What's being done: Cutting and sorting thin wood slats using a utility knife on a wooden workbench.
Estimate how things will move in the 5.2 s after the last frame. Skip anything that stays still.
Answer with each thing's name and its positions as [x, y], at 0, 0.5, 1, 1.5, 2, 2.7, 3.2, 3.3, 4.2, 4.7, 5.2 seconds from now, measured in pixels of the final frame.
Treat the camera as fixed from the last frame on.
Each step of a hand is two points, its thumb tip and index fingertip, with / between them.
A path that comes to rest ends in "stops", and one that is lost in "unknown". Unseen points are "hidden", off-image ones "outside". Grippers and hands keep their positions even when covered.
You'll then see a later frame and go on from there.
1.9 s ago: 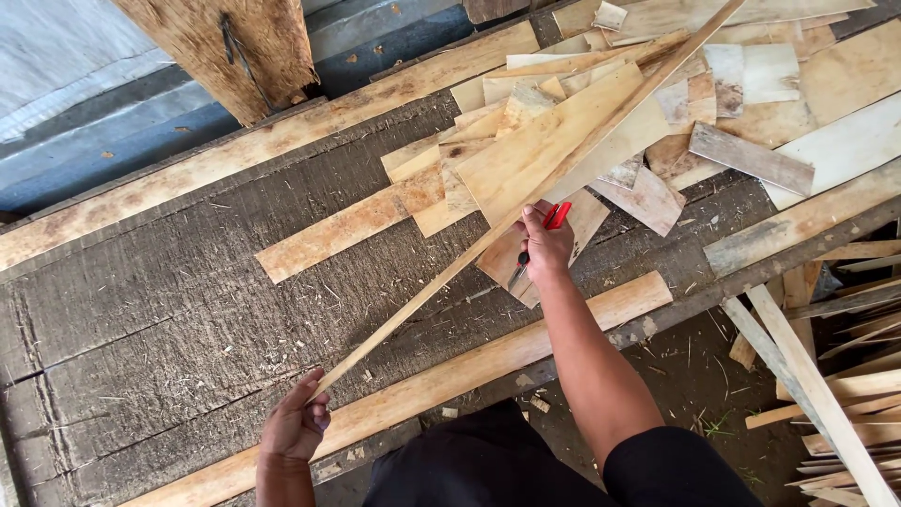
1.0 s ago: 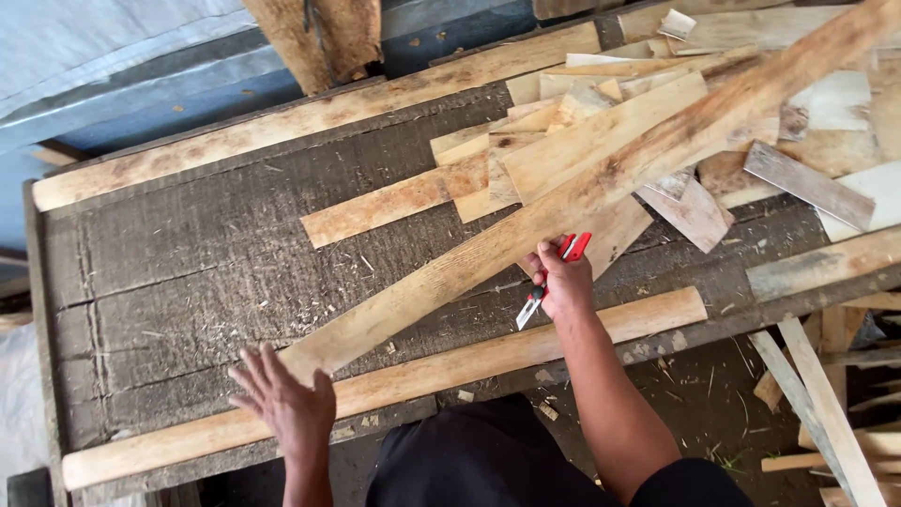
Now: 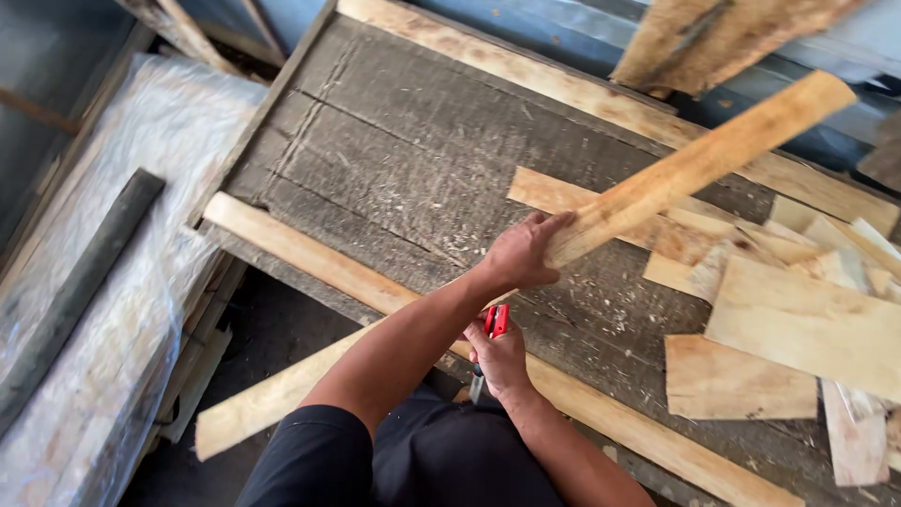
red utility knife: [490, 335] [465, 287] [361, 183] [374, 85] [376, 50] [384, 42] [379, 35] [380, 36] [381, 43] [405, 34] [399, 24]
long thin wood slat: [528, 265] [274, 281] [215, 260] [210, 232] [235, 223] [239, 240] [242, 223] [245, 222] [243, 231] [267, 234] [266, 229]
left hand: [551, 275]/[566, 210] [314, 283]/[318, 233] [247, 261]/[228, 213] [238, 244]/[214, 201] [249, 228]/[234, 185] [244, 225]/[219, 215] [252, 226]/[231, 197] [256, 224]/[235, 196] [261, 232]/[220, 209] [256, 235]/[229, 216] [252, 233]/[238, 219]
right hand: [466, 320]/[466, 321] [435, 287]/[438, 283] [347, 193]/[355, 183] [372, 90]/[374, 77] [372, 60]/[378, 39] [386, 57]/[388, 50] [375, 53]/[380, 38] [377, 53]/[382, 40] [383, 52]/[387, 44] [408, 43]/[411, 36] [403, 35]/[404, 30]

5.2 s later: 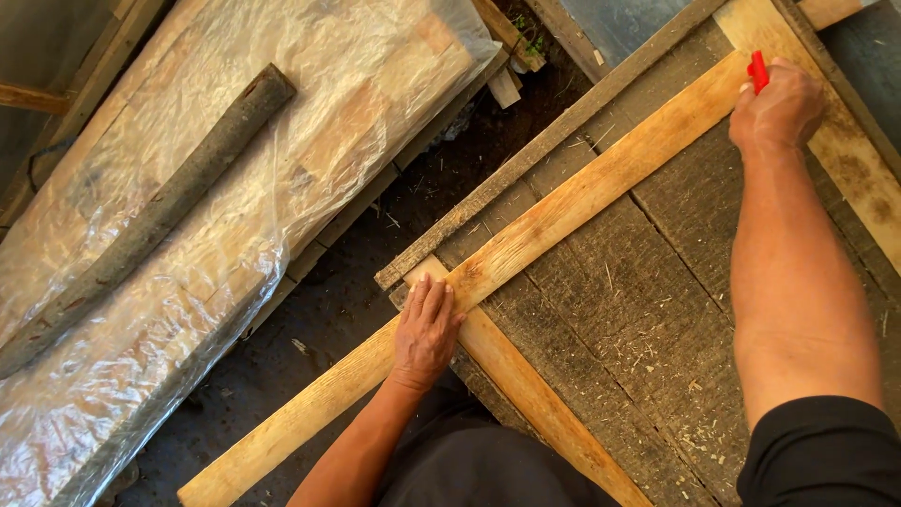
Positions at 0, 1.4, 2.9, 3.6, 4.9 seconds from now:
red utility knife: [757, 72] [763, 103] [467, 291] stops
long thin wood slat: [462, 287] [448, 284] [441, 289] stops
left hand: [463, 314]/[449, 286] [460, 301]/[445, 274] stops
right hand: [750, 89]/[759, 87] [747, 104]/[748, 111] [490, 311]/[471, 278] [492, 312]/[470, 279] [502, 315]/[469, 282]

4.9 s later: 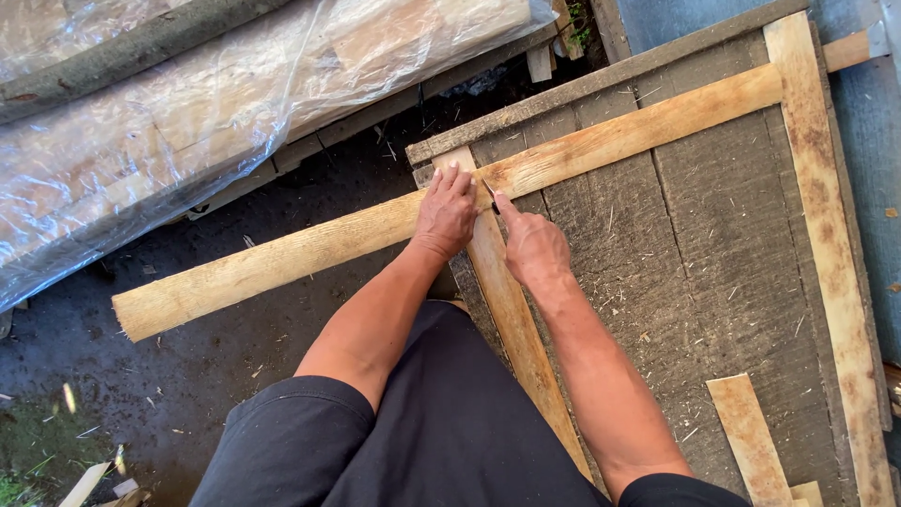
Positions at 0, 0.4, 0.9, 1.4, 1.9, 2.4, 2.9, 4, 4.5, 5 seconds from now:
red utility knife: [494, 203] [500, 213] [503, 222] [496, 197] [494, 195] [493, 193] [489, 190] [508, 230] [490, 190] [483, 184]
right hand: [520, 232]/[500, 193] [526, 248]/[507, 206] [531, 262]/[513, 222] [514, 224]/[505, 191] [510, 217]/[501, 182] [510, 215]/[501, 181] [513, 213]/[495, 177] [536, 267]/[516, 222] [504, 216]/[498, 178] [507, 209]/[491, 174]

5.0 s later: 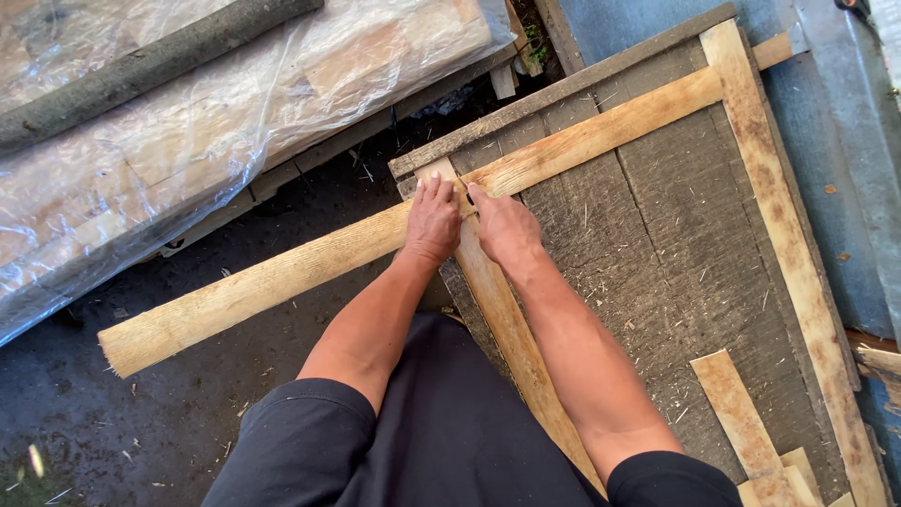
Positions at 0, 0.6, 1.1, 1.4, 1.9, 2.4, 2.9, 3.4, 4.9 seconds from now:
red utility knife: [469, 194] [483, 222] [495, 228] [475, 197] [473, 198] [471, 197] [490, 230] [587, 339] [652, 399]
long thin wood slat: [436, 206] [437, 205] [437, 207] [435, 206] [435, 205] [437, 203] [440, 199] [448, 207] [642, 352]
left hand: [460, 216]/[455, 191] [460, 215]/[455, 191] [462, 215]/[457, 193] [464, 216]/[457, 192] [464, 217]/[457, 191] [460, 213]/[457, 189] [462, 214]/[461, 191] [473, 223]/[466, 192] [610, 357]/[664, 337]
right hand: [494, 216]/[475, 184] [506, 251]/[489, 220] [511, 250]/[496, 219] [498, 222]/[484, 187] [490, 221]/[479, 187] [490, 220]/[478, 193] [511, 264]/[497, 230] [581, 356]/[585, 353] [713, 410]/[713, 387]

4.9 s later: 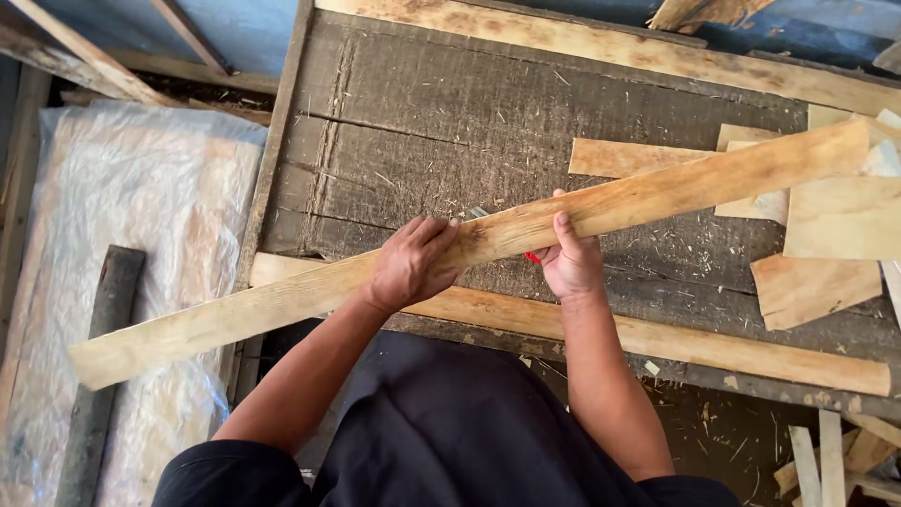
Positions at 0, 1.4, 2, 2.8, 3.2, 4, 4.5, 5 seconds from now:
red utility knife: [529, 255] [506, 213] [494, 201] [495, 214] [491, 225] [488, 199] [483, 202] [487, 229]
long thin wood slat: [472, 244] [461, 201] [455, 203] [454, 203] [446, 202] stops
left hand: [455, 275]/[458, 224] [476, 223]/[476, 195] [474, 218]/[477, 199] [468, 216]/[475, 198] [465, 211]/[471, 196] stops
right hand: [563, 214]/[557, 193] [507, 245]/[514, 205] [500, 229]/[502, 196] [505, 242]/[499, 210] [502, 261]/[496, 227] [490, 224]/[492, 193] [497, 225]/[493, 195] [501, 262]/[493, 229]

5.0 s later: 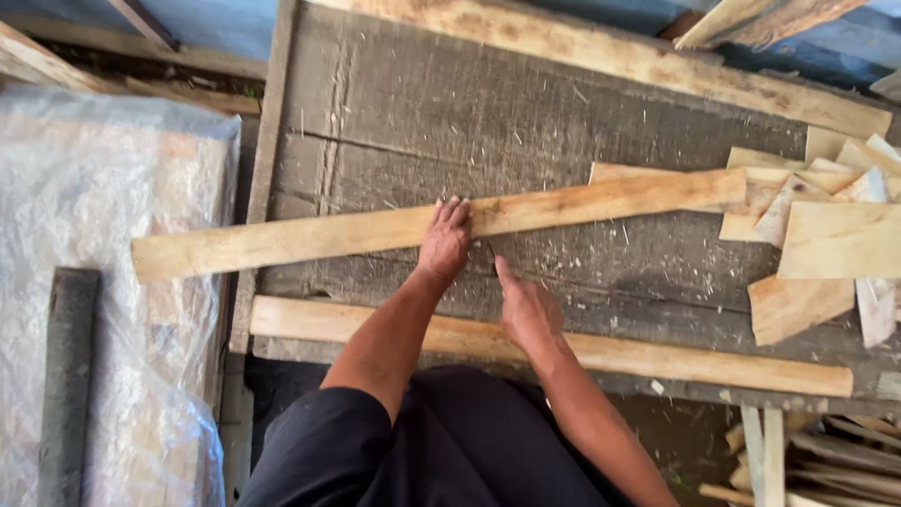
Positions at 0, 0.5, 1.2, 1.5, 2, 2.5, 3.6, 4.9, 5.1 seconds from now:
red utility knife: [494, 256] [544, 299] [573, 321] [573, 321] [573, 321] [573, 321] [573, 321] [573, 321] [523, 291]
long thin wood slat: [446, 223] [443, 232] [471, 268] [460, 275] [451, 295] [236, 164] [364, 196] stops
short wood slat with dark knot: hidden hidden hidden hidden hidden [627, 216] [429, 160] [329, 231] [326, 215]
left hand: [463, 238]/[470, 215] [473, 247]/[469, 210] [473, 300]/[477, 246] [451, 306]/[478, 256] [444, 307]/[466, 270] [427, 283]/[446, 273] [483, 218]/[473, 200] [379, 244]/[374, 238] [385, 224]/[379, 221]
right hand: [513, 295]/[503, 260] [549, 309]/[560, 298] [524, 260]/[524, 243] [514, 269]/[520, 250] [490, 284]/[501, 267] [500, 319]/[500, 304] [512, 313]/[534, 289] [506, 247]/[507, 244] [520, 303]/[537, 281]

